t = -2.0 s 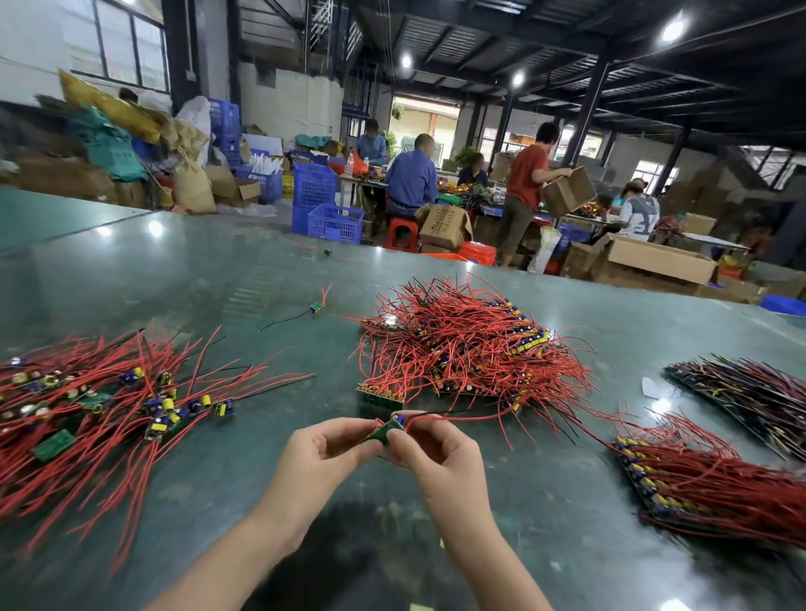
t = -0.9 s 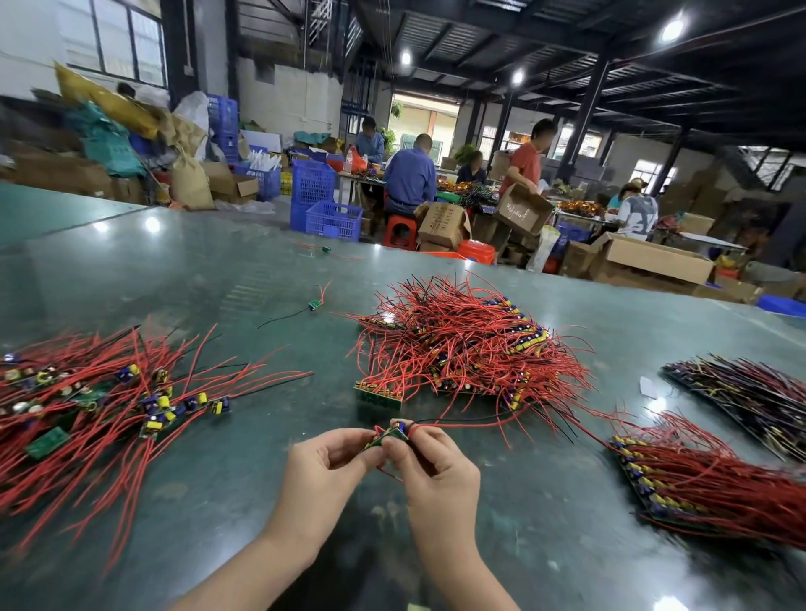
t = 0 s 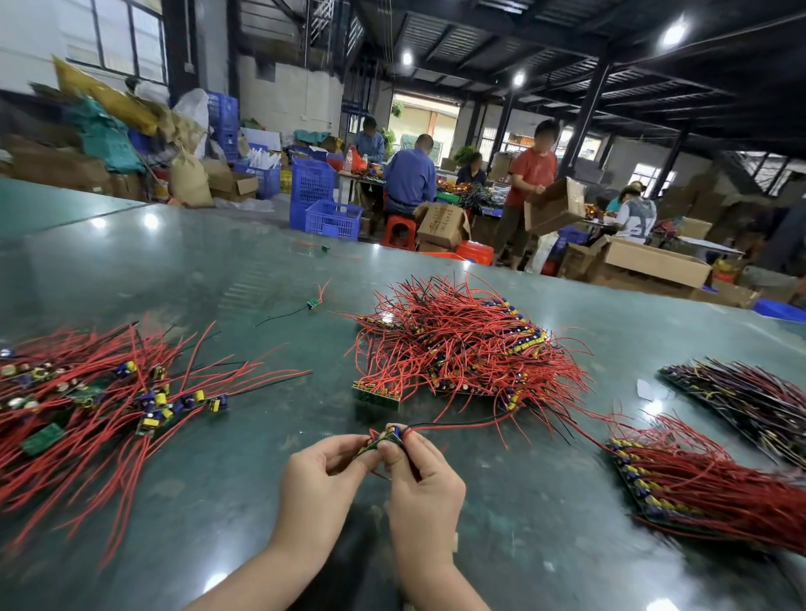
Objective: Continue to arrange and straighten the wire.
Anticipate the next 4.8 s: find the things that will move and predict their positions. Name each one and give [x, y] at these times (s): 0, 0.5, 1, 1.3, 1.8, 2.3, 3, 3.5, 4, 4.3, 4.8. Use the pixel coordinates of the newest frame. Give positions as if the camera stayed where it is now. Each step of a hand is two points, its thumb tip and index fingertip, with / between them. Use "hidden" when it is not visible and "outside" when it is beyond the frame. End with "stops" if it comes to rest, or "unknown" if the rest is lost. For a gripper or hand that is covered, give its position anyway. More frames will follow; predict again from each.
small circuit board with red and black wires: [393, 435] [411, 417] [383, 446] [387, 446] [392, 462] [391, 468] [383, 470] [376, 477] [381, 481] hidden hidden
small circuit board with red and black wires: [371, 442] [343, 424] hidden hidden hidden hidden hidden hidden hidden hidden hidden
left hand: [381, 455]/[380, 443] [347, 436]/[353, 415] [362, 417]/[403, 433] [379, 451]/[386, 440] [388, 463]/[395, 442] [409, 478]/[415, 482] [385, 452]/[407, 463] [384, 446]/[384, 480] [392, 454]/[392, 488] [394, 459]/[391, 493] [392, 450]/[376, 487]
right hand: [383, 445]/[385, 428] [402, 424]/[399, 419] [384, 440]/[358, 440] [390, 432]/[386, 424] [389, 435]/[375, 429] [383, 445]/[375, 448] [382, 438]/[375, 433] [384, 436]/[381, 425] [390, 432]/[381, 435] [389, 433]/[377, 431] [390, 430]/[388, 433]

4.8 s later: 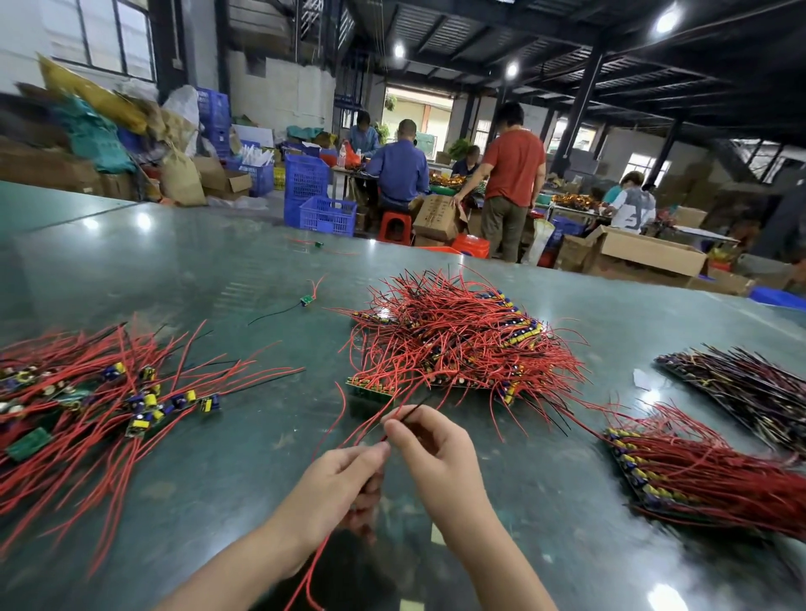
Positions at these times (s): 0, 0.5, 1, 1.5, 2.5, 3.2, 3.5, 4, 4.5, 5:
small circuit board with red and black wires: hidden hidden hidden [368, 500] [355, 443] [342, 428] [355, 422] stops
left hand: [385, 446]/[370, 484] [380, 447]/[357, 487] [400, 479]/[374, 521] [402, 480]/[400, 511] [354, 430]/[372, 443] [337, 413]/[358, 406] [352, 417]/[376, 418] [354, 436]/[357, 427] [350, 424]/[359, 423] [352, 422]/[354, 420]
right hand: [384, 425]/[380, 429] [402, 413]/[402, 419] [446, 399]/[433, 411] [454, 393]/[442, 405] [349, 457]/[347, 484] [349, 459]/[357, 504] [360, 445]/[355, 480] [363, 443]/[356, 461] [359, 446]/[352, 482] [364, 450]/[353, 475]

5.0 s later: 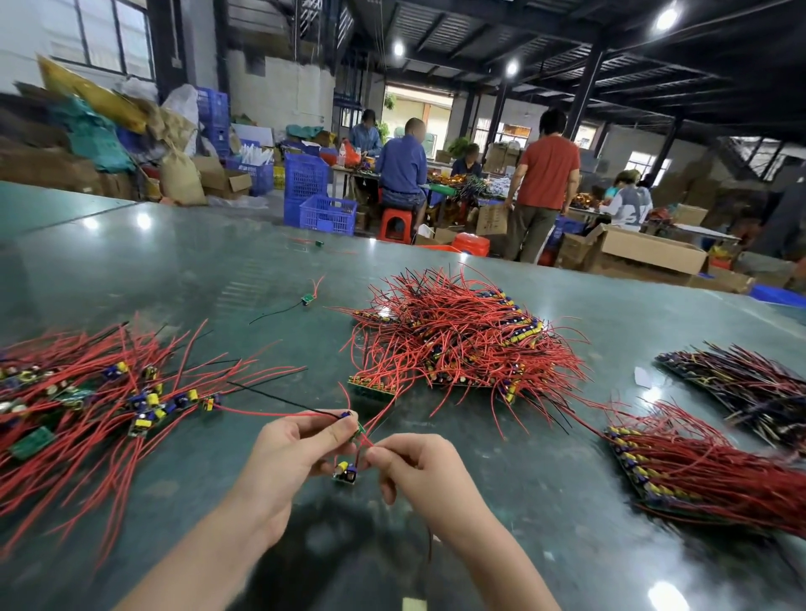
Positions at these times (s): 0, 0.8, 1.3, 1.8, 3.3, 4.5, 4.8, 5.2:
small circuit board with red and black wires: [354, 425] [318, 402] [301, 390] [293, 385] [375, 465] [367, 513] [361, 528] [347, 487]
left hand: [354, 421]/[356, 419] [319, 397]/[319, 399] [300, 389]/[302, 385] [289, 382]/[289, 379] [386, 494]/[387, 476] [375, 547]/[372, 532] [364, 565]/[363, 542] [352, 519]/[357, 507]
right hand: [366, 449]/[355, 475] [382, 440]/[375, 458] [394, 418]/[365, 448] [395, 421]/[384, 467] [363, 444]/[368, 459] [436, 417]/[437, 424] [444, 411]/[460, 427] [457, 396]/[437, 400]

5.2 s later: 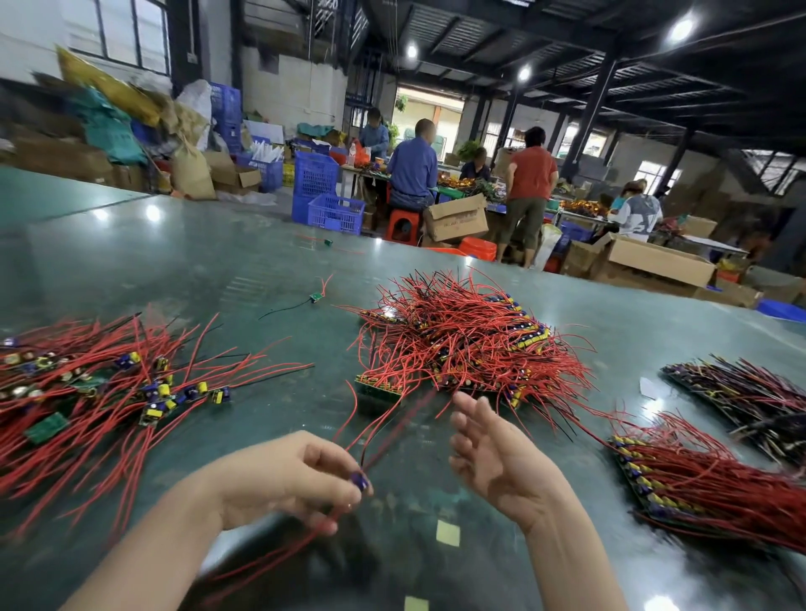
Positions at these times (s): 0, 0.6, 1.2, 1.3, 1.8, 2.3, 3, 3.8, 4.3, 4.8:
small circuit board with red and black wires: [360, 484] [194, 400] stops
small circuit board with red and black wires: [352, 470] [352, 470] [368, 467] [378, 454] [396, 435] [403, 464] [395, 469] [403, 481] [399, 475] [373, 427]
left hand: [360, 516]/[366, 505] [323, 420]/[316, 389] [366, 460]/[375, 457] [370, 453]/[380, 448] [379, 439]/[380, 429] [385, 444]/[398, 420] [413, 471]/[414, 497] [429, 489]/[421, 518] [425, 483]/[414, 510] [370, 420]/[402, 418]
right hand: [466, 399]/[446, 402] [465, 413]/[454, 404] [370, 457]/[369, 454] [378, 449]/[375, 439] [407, 423]/[405, 422] [404, 436]/[403, 435] [399, 429]/[403, 422] [456, 398]/[462, 392] [480, 398]/[490, 389] [362, 448]/[356, 454]

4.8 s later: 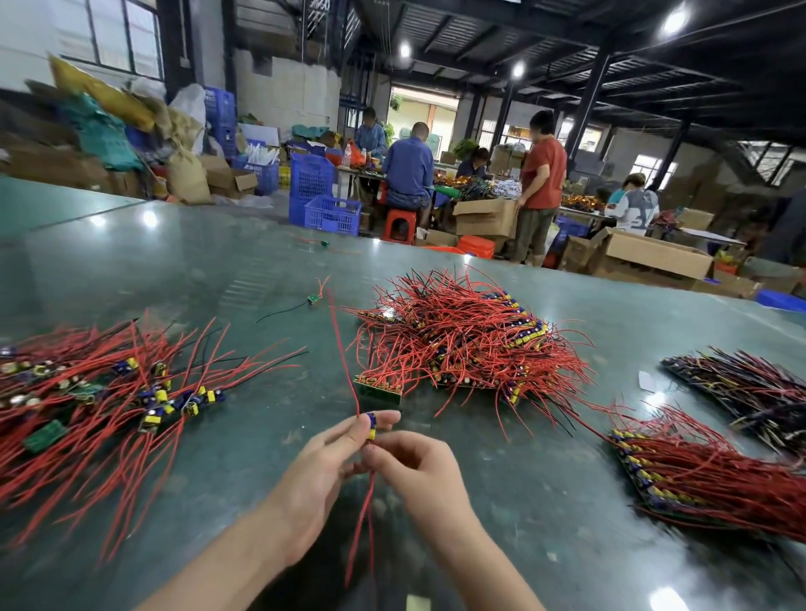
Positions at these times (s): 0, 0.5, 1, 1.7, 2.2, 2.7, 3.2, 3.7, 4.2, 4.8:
small circuit board with red and black wires: [369, 426] [356, 419] [352, 425] [343, 410] [320, 402] [299, 392] [299, 384] [328, 401] [367, 425] [322, 394]
left hand: [367, 420]/[399, 417] [356, 413]/[384, 418] [352, 414]/[376, 423] [338, 397]/[375, 403] [316, 386]/[339, 395] [293, 378]/[316, 388] [295, 371]/[318, 381] [328, 384]/[360, 399] [366, 410]/[401, 431] [320, 384]/[344, 392]
right hand: [359, 448]/[354, 453] [368, 441]/[356, 453] [355, 462]/[346, 455] [341, 456]/[333, 461] [344, 471]/[330, 475] [346, 472]/[320, 487] [334, 476]/[316, 512] [373, 430]/[348, 454] [359, 451]/[352, 476] [348, 465]/[332, 488]

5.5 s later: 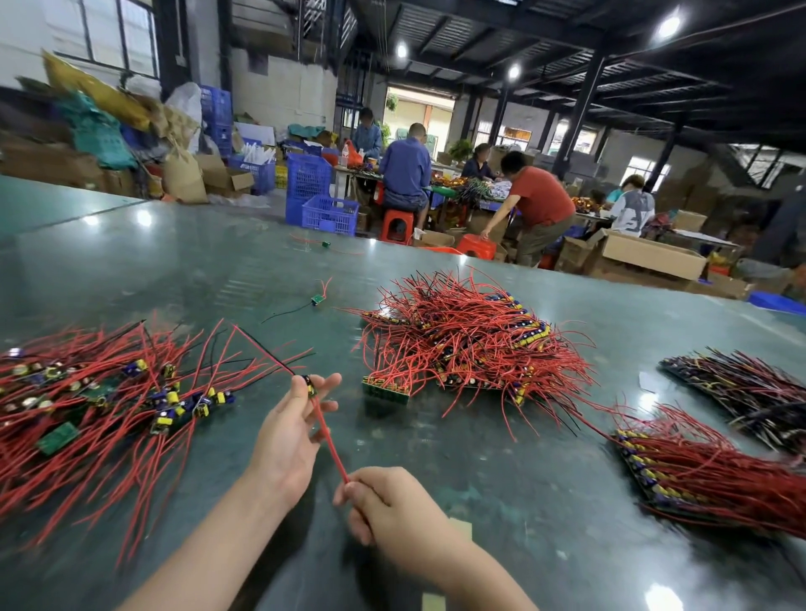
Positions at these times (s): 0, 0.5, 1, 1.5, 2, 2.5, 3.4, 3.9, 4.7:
small circuit board with red and black wires: [307, 387] [331, 395] [372, 431] [409, 458] [404, 458] [333, 449] [210, 434] stops
strip of joined circuit boards with red wires: [387, 387] [387, 387] [387, 387] [387, 387] [387, 387] [387, 387] [395, 414] [406, 424] [410, 442]
left hand: [301, 374]/[322, 384] [328, 383]/[349, 394] [374, 416]/[385, 434] [418, 449]/[422, 469] [412, 440]/[423, 464] [226, 378]/[212, 333] [384, 413]/[387, 390] [377, 426]/[397, 392] [393, 441]/[394, 440]
right hand: [349, 482]/[335, 514] [337, 515]/[318, 517] [422, 422]/[403, 422] [398, 433]/[405, 444] [449, 402]/[435, 407] [460, 416]/[454, 412] [432, 441]/[412, 435] [425, 410]/[410, 416] [415, 434]/[401, 426]

